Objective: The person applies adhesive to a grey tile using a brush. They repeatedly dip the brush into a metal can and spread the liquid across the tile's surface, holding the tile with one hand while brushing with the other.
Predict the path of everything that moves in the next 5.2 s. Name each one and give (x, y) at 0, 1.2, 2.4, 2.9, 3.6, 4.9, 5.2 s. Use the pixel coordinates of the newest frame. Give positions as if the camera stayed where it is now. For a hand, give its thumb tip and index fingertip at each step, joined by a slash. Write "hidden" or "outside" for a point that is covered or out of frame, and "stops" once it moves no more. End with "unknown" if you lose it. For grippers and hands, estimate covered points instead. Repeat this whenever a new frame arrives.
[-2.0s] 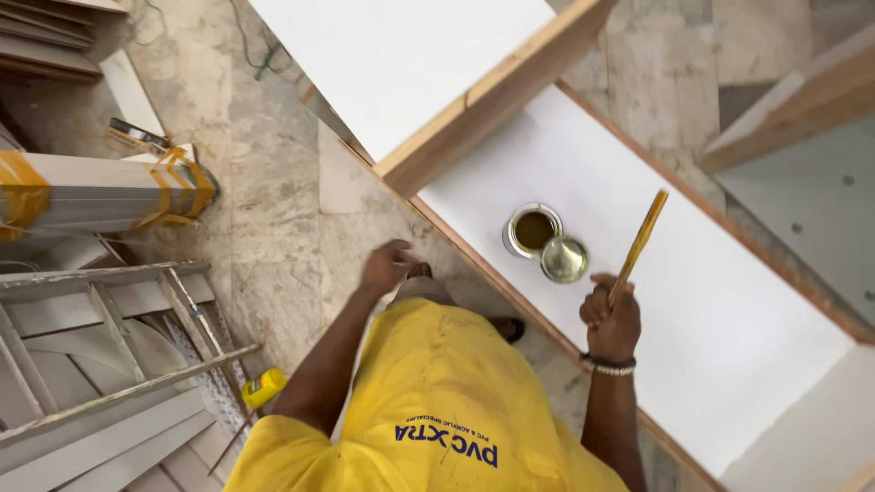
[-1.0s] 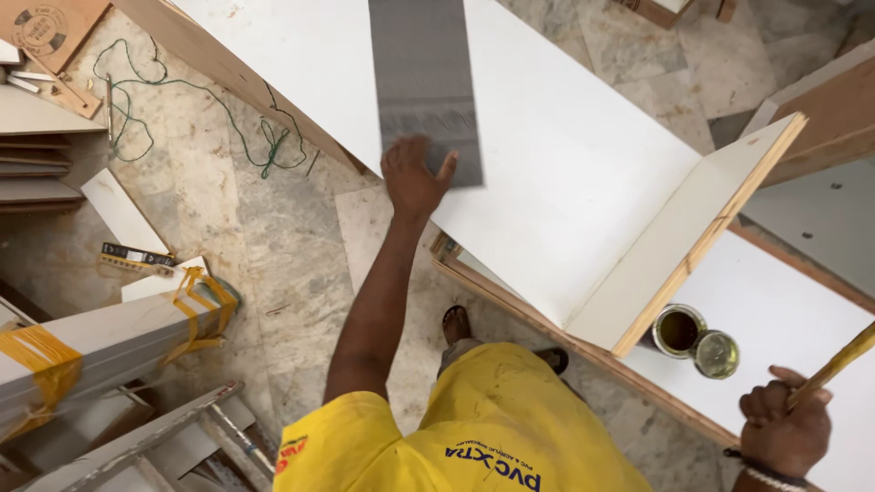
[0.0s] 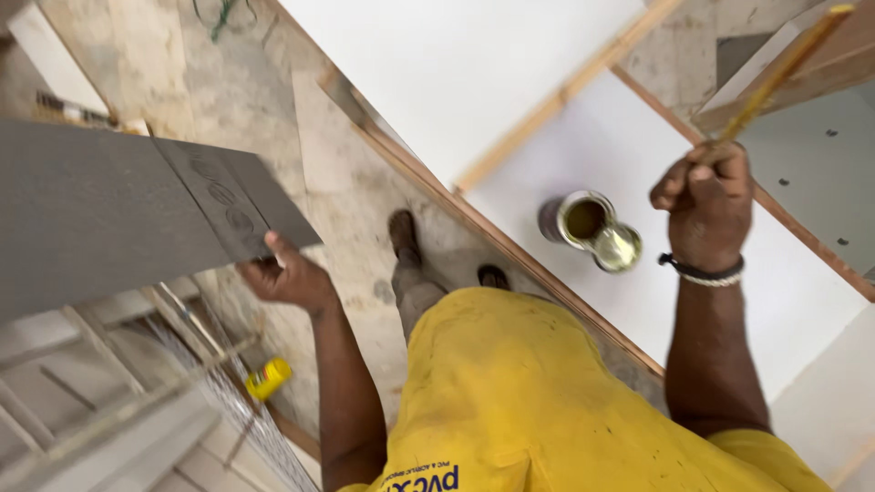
grey laminate tile: (116, 212) (518, 189) (507, 206) (550, 218) (539, 259) (581, 198) (566, 205)
wooden adhesive spreading stick: (779, 75) (596, 94) (516, 102) (581, 113) (554, 137) (510, 100) (503, 106)
left hand: (267, 235)/(247, 234) (564, 263)/(557, 258) (471, 308)/(458, 349) (472, 254)/(443, 282) (605, 168)/(502, 193) (591, 168)/(511, 193) (634, 182)/(542, 191)
right hand: (699, 164)/(698, 168) (631, 147)/(609, 129) (566, 147)/(585, 134) (622, 161)/(613, 164) (609, 179)/(606, 184) (548, 136)/(559, 138) (545, 141)/(555, 144)

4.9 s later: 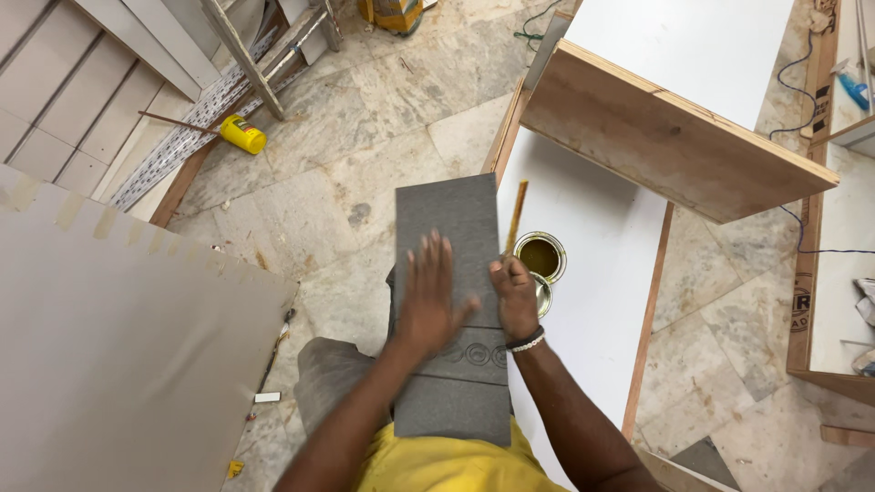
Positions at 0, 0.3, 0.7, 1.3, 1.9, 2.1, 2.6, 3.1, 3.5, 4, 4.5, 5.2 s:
grey laminate tile: (454, 301) (446, 288) (448, 290) (513, 202) (466, 243) (393, 255) (370, 257) (432, 239) (395, 212) (429, 320) (431, 332) (438, 315)
wooden adhesive spreading stick: (515, 223) (510, 219) (516, 227) (639, 205) (587, 201) (553, 204) (477, 210) (479, 221) (488, 253) (581, 281) (570, 271) (575, 283)
left hand: (481, 300)/(442, 242) (482, 333)/(452, 266) (440, 201)/(407, 156) (375, 320)/(340, 285) (403, 334)/(412, 324) (367, 313)/(366, 315) (329, 302)/(333, 327) (368, 330)/(314, 279) (368, 250)/(308, 213) (399, 301)/(389, 294) (405, 309)/(401, 305) (413, 283)/(405, 283)
right hand: (494, 263)/(494, 273) (490, 262)/(489, 272) (493, 265)/(492, 276) (571, 226)/(565, 231) (528, 232)/(529, 238) (497, 242)/(491, 237) (458, 247)/(443, 239) (453, 256)/(472, 266) (433, 272)/(440, 290) (607, 309)/(605, 299) (589, 276)/(587, 273) (592, 315)/(593, 305)

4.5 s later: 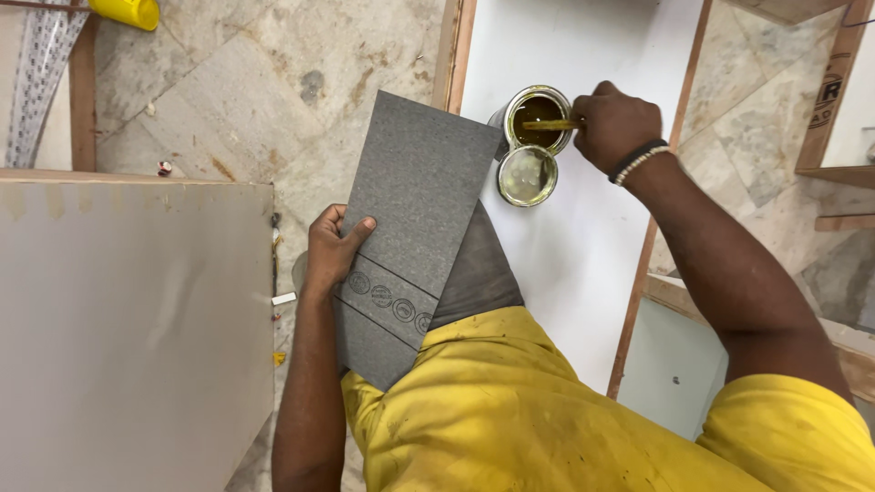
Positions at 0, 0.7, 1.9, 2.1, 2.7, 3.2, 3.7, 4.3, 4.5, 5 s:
grey laminate tile: (407, 235) (410, 215) (408, 209) (409, 207) (397, 210) (401, 210) (404, 211) (414, 210) (417, 211) (423, 197)
wooden adhesive spreading stick: (556, 124) (564, 133) (563, 115) (563, 118) (567, 113) (555, 109) (565, 104) (562, 110) (571, 108) (514, 123)
left hand: (371, 219)/(365, 214) (369, 187)/(361, 188) (366, 183)/(360, 184) (368, 180)/(363, 181) (373, 180)/(368, 178) (374, 173)/(370, 170) (374, 180)/(369, 177) (377, 180)/(372, 177) (380, 182)/(373, 178) (378, 175)/(369, 172)
right hand: (580, 127)/(578, 121) (586, 168)/(587, 155) (582, 154)/(570, 152) (582, 151)/(562, 154) (579, 158)/(571, 147) (583, 146)/(561, 149) (583, 150)/(557, 149) (583, 156)/(558, 154) (597, 152)/(559, 162) (547, 167)/(541, 134)

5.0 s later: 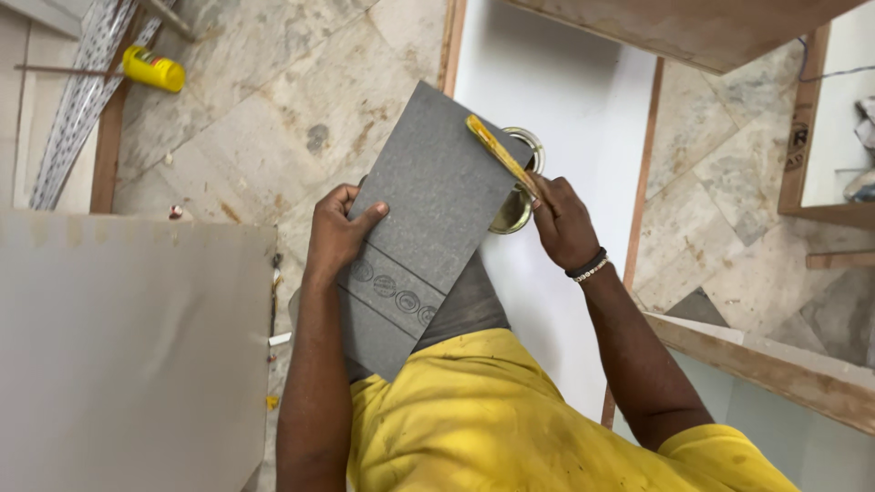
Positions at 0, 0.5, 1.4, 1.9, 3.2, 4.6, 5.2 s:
grey laminate tile: (424, 225) (405, 222) (400, 205) (396, 203) (393, 196) (391, 194) (405, 195)
wooden adhesive spreading stick: (506, 160) (488, 143) (479, 129) (465, 131) (434, 187) (447, 152) (465, 87)
left hand: (383, 205)/(374, 203) (362, 213)/(349, 210) (355, 197)/(338, 193) (342, 205)/(330, 200) (339, 195)/(326, 187) (335, 194)/(325, 190) (346, 193)/(339, 188)
right hand: (537, 199)/(531, 170) (520, 188)/(515, 157) (514, 175)/(508, 143) (505, 176)/(483, 176) (482, 215)/(464, 230) (494, 185)/(490, 192) (514, 134)/(510, 114)

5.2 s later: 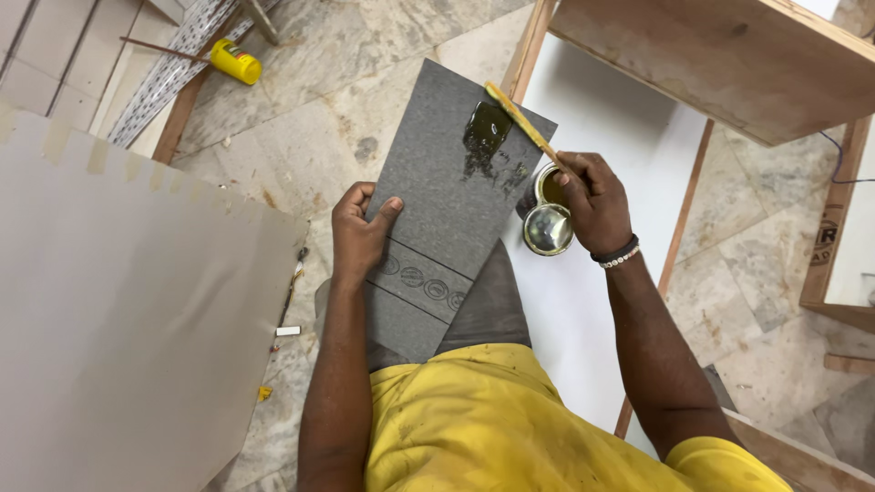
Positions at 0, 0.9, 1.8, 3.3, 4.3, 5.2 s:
grey laminate tile: (451, 212) (450, 213) (444, 222) (459, 307) (462, 282) (443, 283)
wooden adhesive spreading stick: (526, 127) (518, 202) (541, 198) (514, 243) (532, 226) (513, 225)
left hand: (399, 200)/(393, 195) (400, 202)/(392, 203) (397, 191)/(399, 201) (413, 262)/(419, 269) (417, 252)/(420, 255) (396, 249)/(401, 248)
right hand: (563, 175)/(562, 158) (560, 237)/(557, 225) (604, 197)/(601, 194) (573, 224)/(562, 221) (599, 220)/(591, 219) (578, 226)/(563, 214)

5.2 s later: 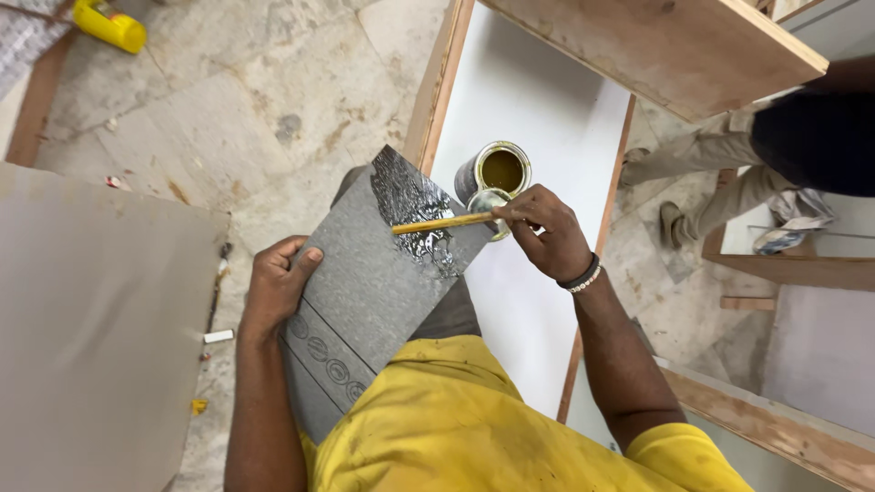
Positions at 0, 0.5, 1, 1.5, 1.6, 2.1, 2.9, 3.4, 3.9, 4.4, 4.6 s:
grey laminate tile: (376, 284) (370, 278) (375, 287) (370, 277) (369, 277) (387, 294) (376, 288) (398, 263) (377, 271) (372, 263) (368, 239)
wooden adhesive spreading stick: (446, 223) (484, 161) (438, 196) (467, 237) (469, 238) (469, 197) (457, 176) (469, 185) (452, 193) (459, 209) (464, 211)
left hand: (320, 253)/(326, 250) (315, 252)/(317, 249) (318, 252)/(323, 251) (300, 244)/(308, 243) (300, 244)/(309, 244) (338, 260)/(335, 263) (338, 247)/(342, 246) (346, 232)/(347, 233) (327, 236)/(328, 230) (312, 217)/(303, 227) (298, 209)/(300, 213)
right hand: (512, 220)/(497, 210) (529, 180)/(519, 165) (493, 179)/(482, 177) (522, 219)/(505, 213) (525, 223)/(507, 216) (527, 194)/(515, 183) (527, 177)/(510, 167) (533, 173)/(516, 168) (515, 188)/(497, 178) (520, 204)/(502, 194) (526, 206)/(510, 197)

